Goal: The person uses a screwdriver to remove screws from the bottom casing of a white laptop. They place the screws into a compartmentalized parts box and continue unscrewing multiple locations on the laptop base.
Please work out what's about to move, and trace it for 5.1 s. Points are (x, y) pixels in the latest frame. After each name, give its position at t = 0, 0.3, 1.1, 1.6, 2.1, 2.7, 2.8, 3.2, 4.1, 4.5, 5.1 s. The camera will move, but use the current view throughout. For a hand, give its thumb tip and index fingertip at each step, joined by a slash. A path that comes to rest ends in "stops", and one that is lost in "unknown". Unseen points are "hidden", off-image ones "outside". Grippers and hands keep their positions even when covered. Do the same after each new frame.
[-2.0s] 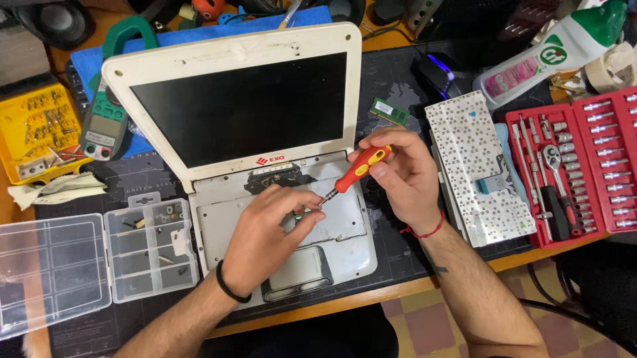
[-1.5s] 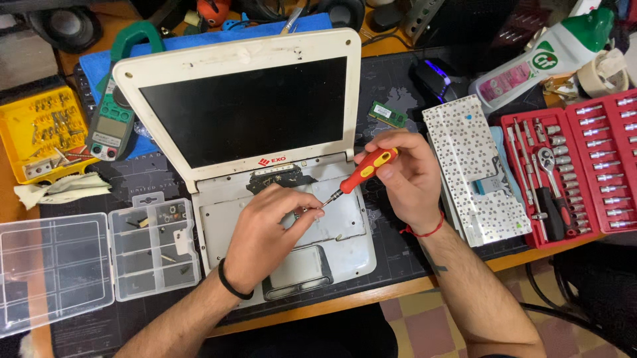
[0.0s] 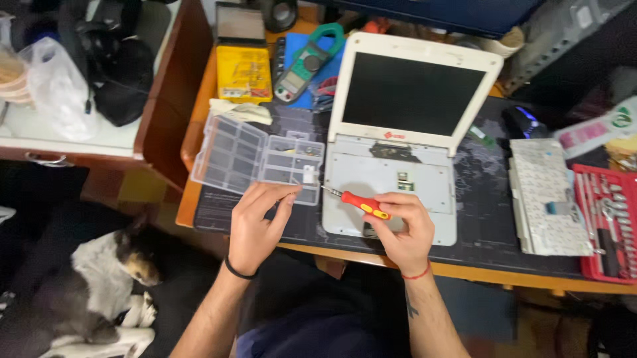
red and yellow screwdriver: (358, 202) (348, 201) (348, 197) (361, 190) (372, 192) (379, 159) (363, 164) (350, 174) (343, 174) (345, 179) (348, 181)
left hand: (292, 193)/(302, 187) (269, 198)/(270, 191) (269, 191)/(271, 186) (270, 192)/(276, 188) (325, 216)/(329, 209) (335, 187)/(331, 186) (337, 196)/(335, 192) (335, 196)/(336, 191) (333, 198)/(333, 198) stops
right hand: (363, 216)/(382, 208) (353, 212)/(368, 207) (356, 210)/(373, 198) (367, 197)/(385, 190) (378, 195)/(389, 177) (378, 167)/(381, 145) (364, 172)/(363, 149) (349, 184)/(346, 161) (341, 174)/(327, 167) (341, 185)/(335, 172) (338, 192)/(336, 176)

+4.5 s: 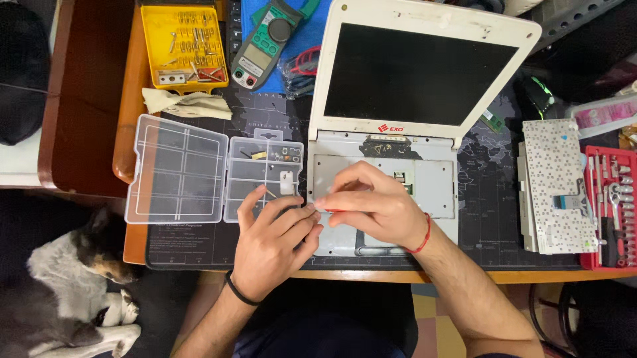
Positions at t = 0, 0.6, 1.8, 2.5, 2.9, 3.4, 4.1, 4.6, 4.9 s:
red and yellow screwdriver: (331, 209) (335, 212) (335, 198) (333, 202) (339, 194) (334, 204) stops
right hand: (327, 216)/(319, 202) (324, 225)/(320, 206) (333, 207)/(323, 212) (342, 203)/(319, 190) (337, 209)/(320, 206) (345, 201)/(317, 196) (332, 213)/(324, 206) (345, 201)/(320, 195) (336, 205)/(324, 197)

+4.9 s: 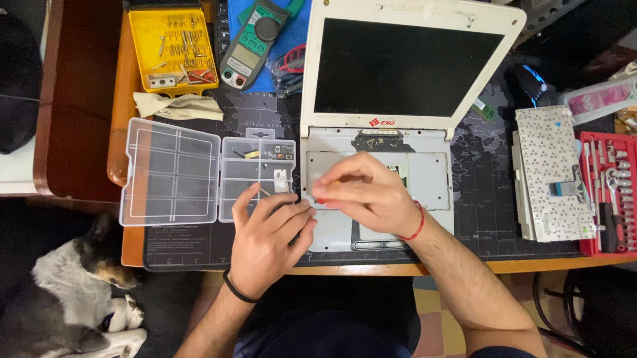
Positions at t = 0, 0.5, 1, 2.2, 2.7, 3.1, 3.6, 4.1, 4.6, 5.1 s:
red and yellow screwdriver: (324, 199) (324, 199) (327, 200) (327, 205) (330, 194) (331, 187) (330, 194) stops
right hand: (328, 200)/(315, 192) (333, 195)/(312, 192) (333, 209)/(315, 202) (323, 228)/(314, 198) (326, 208)/(318, 198) (329, 200)/(316, 199) (336, 192)/(318, 181) (334, 197)/(314, 187) (334, 198)/(316, 190) (324, 204)/(321, 191)

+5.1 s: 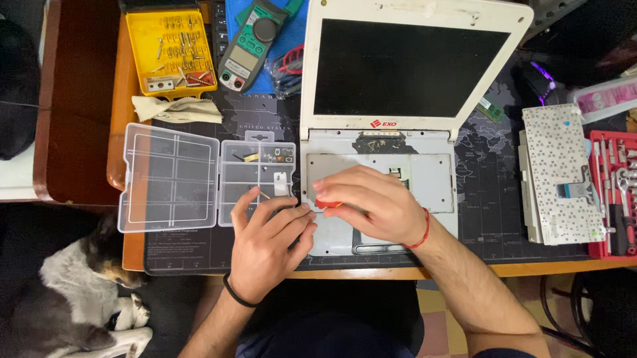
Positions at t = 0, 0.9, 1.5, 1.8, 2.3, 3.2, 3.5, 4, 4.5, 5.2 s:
left hand: (314, 220)/(312, 220) (313, 220)/(313, 220) (313, 219)/(312, 220) (313, 219)/(313, 220) (315, 219)/(314, 219) (315, 220)/(316, 220) (314, 219)/(314, 221) (307, 219)/(305, 231) (308, 219)/(306, 228) (310, 220)/(311, 222)
right hand: (323, 209)/(320, 196) (328, 211)/(322, 210) (340, 201)/(316, 197) (336, 206)/(319, 199) (334, 200)/(311, 205) (332, 195)/(305, 190) (317, 211)/(307, 197) (317, 215)/(310, 207) (318, 214)/(311, 206) (323, 201)/(312, 189)

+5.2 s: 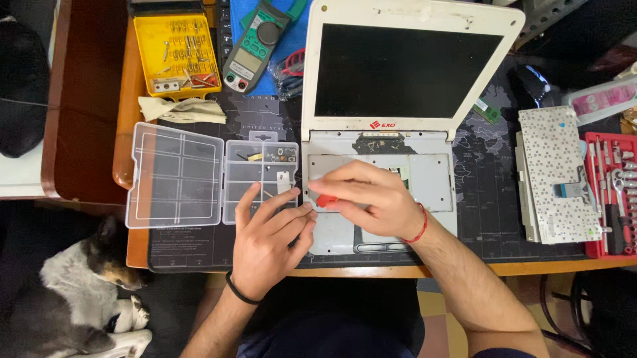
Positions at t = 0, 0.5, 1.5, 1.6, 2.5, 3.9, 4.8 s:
red and yellow screwdriver: (325, 200) (330, 188) (326, 194) (327, 189) (330, 190) (332, 204) (332, 199)
right hand: (325, 199)/(314, 186) (327, 197)/(317, 192) (331, 192)/(313, 184) (335, 191)/(311, 177) (340, 190)/(324, 177) (322, 212)/(320, 201) (327, 209)/(319, 205)

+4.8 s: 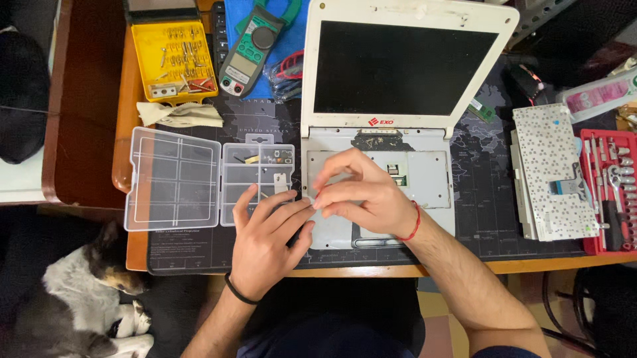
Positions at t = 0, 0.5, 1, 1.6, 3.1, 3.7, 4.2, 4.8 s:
right hand: (322, 209)/(314, 205) (313, 215)/(304, 207) (325, 200)/(303, 183) (320, 204)/(311, 188) (313, 206)/(293, 191) (331, 196)/(322, 182) (330, 194)/(320, 180) (320, 212)/(314, 192)

